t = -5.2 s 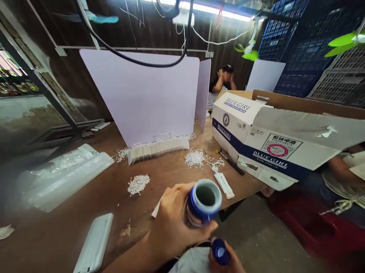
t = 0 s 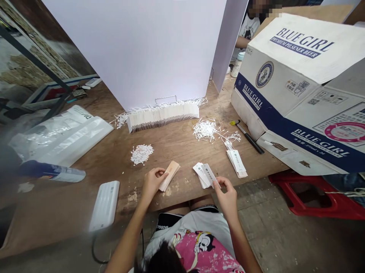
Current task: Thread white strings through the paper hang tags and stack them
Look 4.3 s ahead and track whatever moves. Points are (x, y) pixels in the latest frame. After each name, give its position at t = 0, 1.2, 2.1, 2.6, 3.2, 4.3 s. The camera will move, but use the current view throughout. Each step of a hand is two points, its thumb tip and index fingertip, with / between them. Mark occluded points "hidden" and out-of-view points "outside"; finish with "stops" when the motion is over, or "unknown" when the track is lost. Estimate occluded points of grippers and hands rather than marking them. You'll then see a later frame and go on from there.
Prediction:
white paper hang tag: (209, 175) (187, 178) (177, 182) (183, 185) (195, 190) (194, 193)
tan paper hang tag: (169, 175) (181, 177) (179, 195) (187, 200) (203, 201) (203, 193)
white tag string: hidden hidden (212, 120) (225, 128) (207, 187) hidden
left hand: (168, 173)/(166, 172) (187, 178)/(180, 172) (175, 176)/(168, 169) (181, 179)/(173, 171) (194, 185)/(186, 174) (195, 191)/(191, 178)
right hand: (216, 181)/(216, 183) (191, 196)/(188, 190) (213, 121)/(213, 122) (231, 118)/(233, 117) (205, 189)/(204, 186) (210, 193)/(208, 197)

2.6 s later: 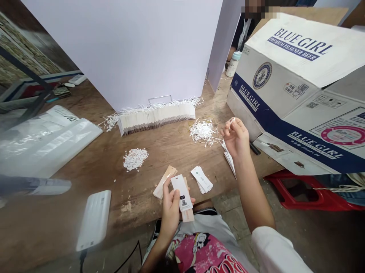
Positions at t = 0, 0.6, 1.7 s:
white paper hang tag: (181, 193) (195, 198) (194, 201)
tan paper hang tag: (186, 209) (203, 209) (202, 201)
white tag string: (226, 133) (207, 194) hidden
left hand: (180, 187)/(171, 177) (194, 193)/(185, 181) (195, 200)/(190, 185)
right hand: (232, 122)/(234, 121) (206, 197)/(204, 193) (211, 201)/(209, 205)

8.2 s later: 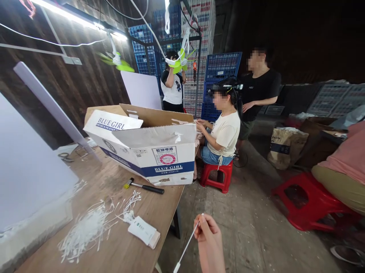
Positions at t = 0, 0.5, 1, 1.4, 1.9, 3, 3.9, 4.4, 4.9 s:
white tag string: (186, 247) outside outside hidden outside outside outside outside outside
right hand: (201, 217)/(198, 220) (169, 225)/(171, 224) outside outside outside outside outside outside outside

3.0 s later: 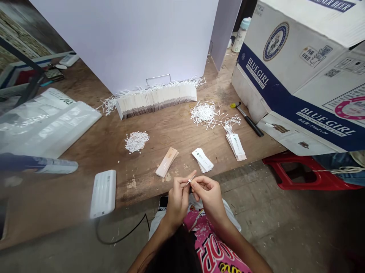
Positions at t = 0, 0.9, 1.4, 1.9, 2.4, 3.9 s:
white paper hang tag: (187, 184) (193, 185) (194, 191) (192, 191) (189, 188) (189, 188)
white tag string: (190, 182) (196, 188) (206, 180) (207, 175) (203, 173) (198, 179)
left hand: (188, 183)/(189, 181) (192, 188)/(193, 171) (199, 192)/(200, 183) (201, 194)/(198, 193) (195, 188)/(193, 191) (191, 188)/(193, 189)
right hand: (190, 181)/(190, 184) (199, 185)/(197, 184) (218, 174)/(216, 174) (218, 168)/(218, 165) (209, 185)/(208, 183) (200, 187)/(196, 189)

